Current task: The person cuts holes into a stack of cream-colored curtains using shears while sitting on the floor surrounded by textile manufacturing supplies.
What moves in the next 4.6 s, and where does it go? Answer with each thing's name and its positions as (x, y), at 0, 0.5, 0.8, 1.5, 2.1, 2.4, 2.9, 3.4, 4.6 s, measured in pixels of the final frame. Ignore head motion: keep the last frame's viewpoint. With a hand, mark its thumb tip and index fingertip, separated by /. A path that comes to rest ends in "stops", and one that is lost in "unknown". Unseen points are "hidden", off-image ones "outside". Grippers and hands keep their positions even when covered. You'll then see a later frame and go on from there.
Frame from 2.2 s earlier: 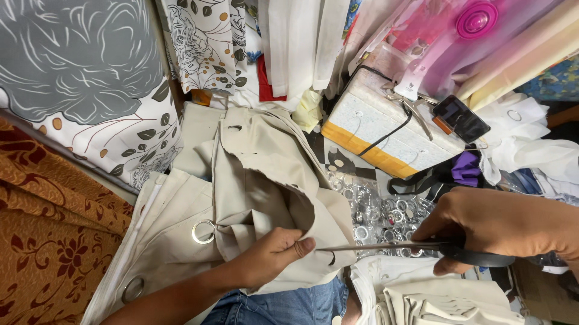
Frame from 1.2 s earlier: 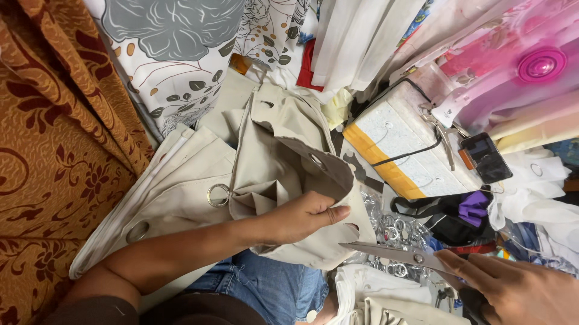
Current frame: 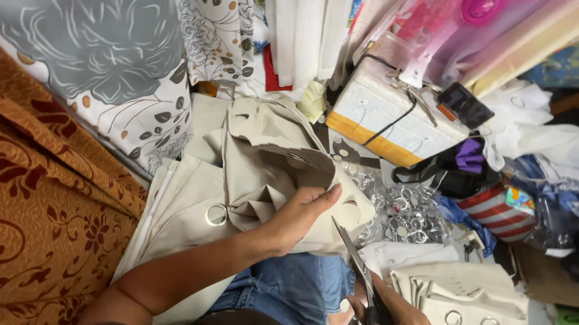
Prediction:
black-handled shears: (359, 269) (350, 278) (344, 277) (343, 273) (338, 272) (349, 282) (337, 251) (331, 251) (331, 261)
cream curtain with cut holes: (285, 176) (298, 183) (303, 184) (307, 181) (308, 177) (312, 179) (295, 170) (290, 167) (288, 165)
left hand: (339, 187)/(339, 215) (344, 198)/(343, 221) (344, 202)/(346, 221) (344, 212)/(328, 234) (341, 212)/(331, 236) (351, 204)/(365, 202) (337, 147)/(324, 120) (307, 202)/(310, 193) (301, 213)/(296, 202)
right hand: (353, 301)/(362, 273) (327, 301)/(354, 282) (321, 298)/(343, 281) (316, 297)/(344, 283) (313, 290)/(336, 278) (328, 286)/(343, 274) (332, 248)/(331, 239) (317, 253)/(323, 243) (346, 310)/(350, 264)

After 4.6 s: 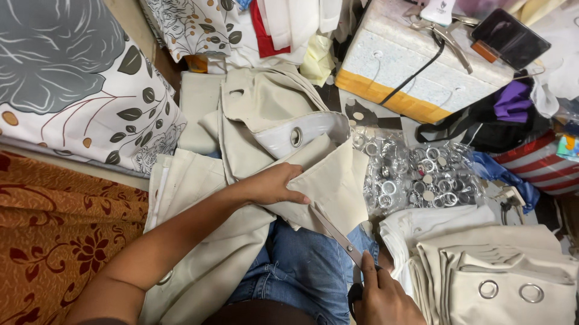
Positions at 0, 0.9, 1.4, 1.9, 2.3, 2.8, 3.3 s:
black-handled shears: (349, 249) (342, 265) (299, 264) (286, 257) (285, 256) (292, 257) (304, 261)
cream curtain with cut holes: (289, 149) (293, 152) (295, 158) (295, 158) (298, 156) (287, 151) (270, 153)
left hand: (309, 203)/(303, 189) (316, 191)/(318, 188) (317, 189)/(306, 193) (311, 181)/(293, 183) (318, 171)/(286, 171) (314, 173)/(282, 173) (302, 179)/(267, 181)
right hand: (369, 300)/(370, 252) (329, 300)/(325, 278) (316, 287)/(279, 278) (286, 263)/(266, 263) (286, 268)/(266, 265) (290, 276)/(274, 274) (304, 291)/(293, 283)

